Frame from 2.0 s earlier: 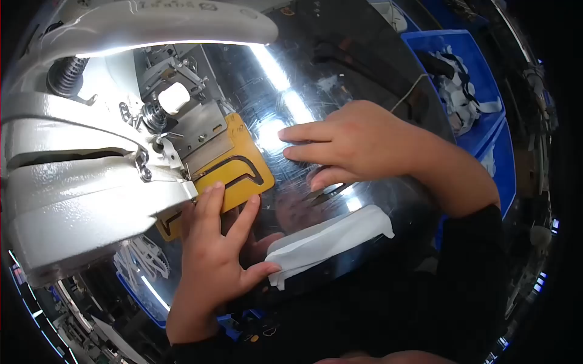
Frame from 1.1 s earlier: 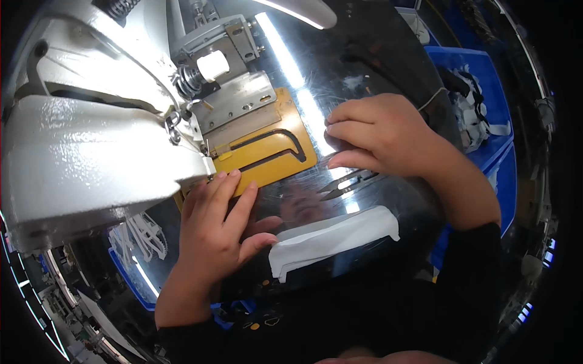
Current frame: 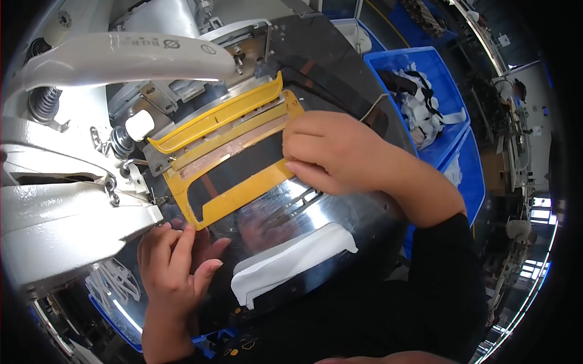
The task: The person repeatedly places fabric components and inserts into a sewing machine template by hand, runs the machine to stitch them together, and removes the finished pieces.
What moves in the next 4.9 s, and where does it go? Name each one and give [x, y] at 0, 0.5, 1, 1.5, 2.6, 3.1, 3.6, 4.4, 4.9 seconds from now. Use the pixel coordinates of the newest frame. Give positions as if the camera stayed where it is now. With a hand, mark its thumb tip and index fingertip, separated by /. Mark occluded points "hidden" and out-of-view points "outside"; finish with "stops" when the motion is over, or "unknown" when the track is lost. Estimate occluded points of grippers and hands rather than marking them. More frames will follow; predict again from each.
stitched black and white piece: [244, 164] [235, 171] [223, 275] [91, 309] hidden hidden hidden hidden hidden
white edging insert: hidden hidden hidden hidden [150, 300] [257, 201] [246, 162] [246, 161] [234, 170]
left hand: [225, 260]/[186, 229] [224, 258]/[187, 229] [227, 268]/[170, 225] [100, 340]/[102, 334] [132, 354]/[124, 348] [196, 270]/[183, 256] [205, 229]/[194, 204] [209, 235]/[193, 205] [215, 237]/[196, 208]
right hand: [293, 168]/[298, 157] [279, 160]/[281, 137] [330, 220]/[344, 225] [301, 193]/[293, 174] [289, 223]/[282, 199] [312, 151]/[272, 141] [287, 141]/[297, 143] [298, 145]/[319, 128] [278, 179]/[268, 166]

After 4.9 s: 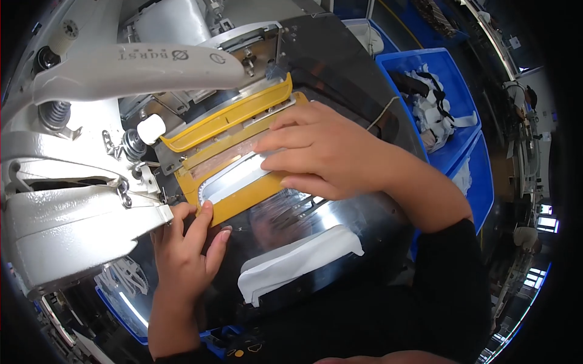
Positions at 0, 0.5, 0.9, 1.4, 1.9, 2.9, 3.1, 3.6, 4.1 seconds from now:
white fabric piece: [301, 259] [301, 259] [301, 259] [303, 258] [291, 267] [245, 173] [245, 172] [243, 173] [257, 163]
left hand: [223, 235]/[206, 207] [222, 237]/[206, 208] [224, 237]/[207, 208] [252, 275]/[237, 260] [268, 283]/[252, 276] [228, 249]/[208, 234] [222, 241]/[202, 218] [220, 241]/[206, 211] [215, 232]/[209, 204]
right hand: [288, 181]/[277, 168] [280, 194]/[267, 175] [280, 194]/[263, 173] [278, 197]/[273, 176] [292, 284]/[285, 261] [228, 179]/[235, 166] [228, 180]/[236, 164] [236, 184]/[240, 160] [300, 148]/[318, 137]

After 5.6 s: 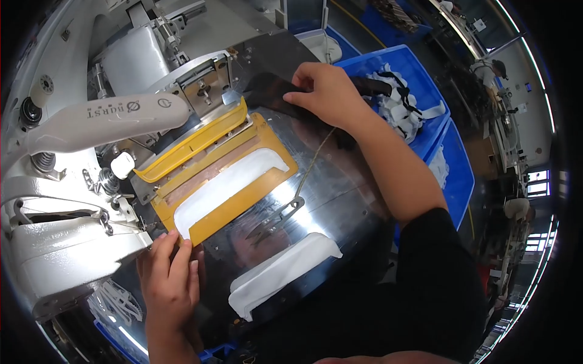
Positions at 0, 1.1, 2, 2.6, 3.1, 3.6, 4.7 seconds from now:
black fabric piece: [287, 96] [205, 200] [210, 193] [214, 197] [229, 183] [226, 181] hidden
left hand: [189, 265]/[185, 243] [184, 258]/[178, 239] [190, 249]/[186, 236] [192, 253]/[183, 226] [192, 257]/[180, 231] [196, 260]/[180, 235] [202, 269]/[188, 253]
right hand: [287, 98]/[297, 87] [198, 199]/[203, 189] [203, 200]/[210, 188] [223, 184]/[236, 168] [264, 165]/[284, 151] [294, 163]/[280, 161] [265, 108]/[278, 133]

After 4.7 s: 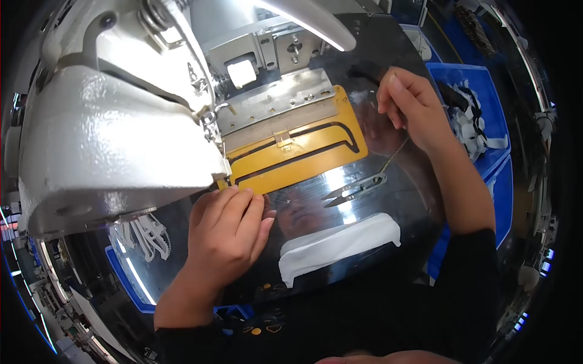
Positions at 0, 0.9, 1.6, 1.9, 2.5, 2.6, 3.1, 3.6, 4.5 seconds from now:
yellow hinged sewing template: [287, 146] [247, 162] [267, 151] [283, 143] [286, 110] [286, 109] [283, 111] [284, 112] [249, 133]
left hand: [265, 220]/[258, 198] [268, 228]/[254, 187] [288, 232]/[272, 185] [287, 230]/[274, 188] [273, 224]/[260, 188] [269, 220]/[252, 184] [255, 208]/[234, 172] [252, 213]/[233, 173] [252, 212]/[226, 173]
right hand: [385, 77]/[386, 105] [350, 162]/[372, 154] [341, 187]/[332, 167] [344, 177]/[346, 158] [347, 147]/[350, 126] [347, 146]/[350, 125] [347, 145]/[348, 126] [343, 147]/[344, 132] [333, 163]/[318, 145]

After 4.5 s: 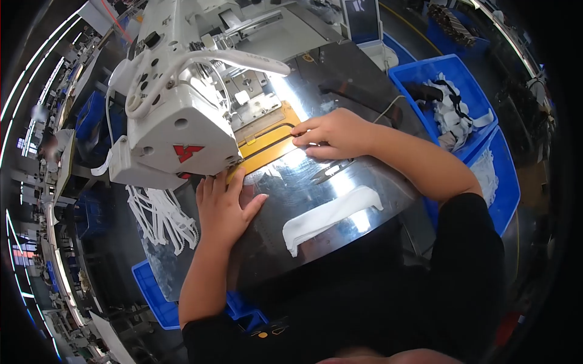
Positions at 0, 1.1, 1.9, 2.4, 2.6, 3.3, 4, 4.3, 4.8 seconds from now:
yellow hinged sewing template: [255, 147] [222, 170] [215, 172] [216, 175] [217, 177] [231, 182] [246, 177] [245, 177] [278, 152]
left hand: [260, 197]/[239, 169] [256, 202]/[233, 167] [255, 204]/[228, 165] [258, 208]/[229, 167] [259, 211]/[230, 168] [273, 225]/[249, 182] [285, 226]/[266, 182] [282, 220]/[265, 182] [279, 217]/[264, 186]
right hand: [312, 153]/[300, 144] [284, 174]/[261, 165] [287, 176]/[268, 165] [287, 175]/[267, 164] [287, 176]/[267, 165] [284, 172]/[283, 165] [284, 154]/[282, 149] [285, 158]/[281, 149] [306, 143]/[301, 136]

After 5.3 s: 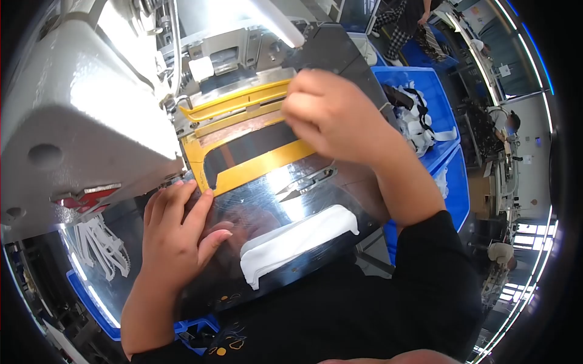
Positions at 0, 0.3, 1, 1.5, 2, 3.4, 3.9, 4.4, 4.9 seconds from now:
black fabric piece: [257, 146] [257, 143] [258, 158] [139, 269] hidden hidden hidden hidden hidden
white edging insert: hidden hidden hidden hidden hidden [242, 243] [251, 163] [265, 149] [269, 151]
left hand: [224, 233]/[203, 196] [224, 234]/[205, 196] [227, 235]/[193, 186] [101, 302]/[105, 299] [73, 290]/[74, 287] [220, 250]/[222, 241] [184, 209]/[178, 187] [217, 210]/[204, 177] [226, 210]/[207, 183]
right hand: [294, 120]/[299, 117] [292, 177]/[303, 169] [315, 147]/[329, 139] [278, 137]/[287, 131] [269, 140]/[279, 138] [277, 242]/[244, 221] [298, 129]/[299, 128] [311, 120]/[316, 120] [321, 133]/[318, 116]

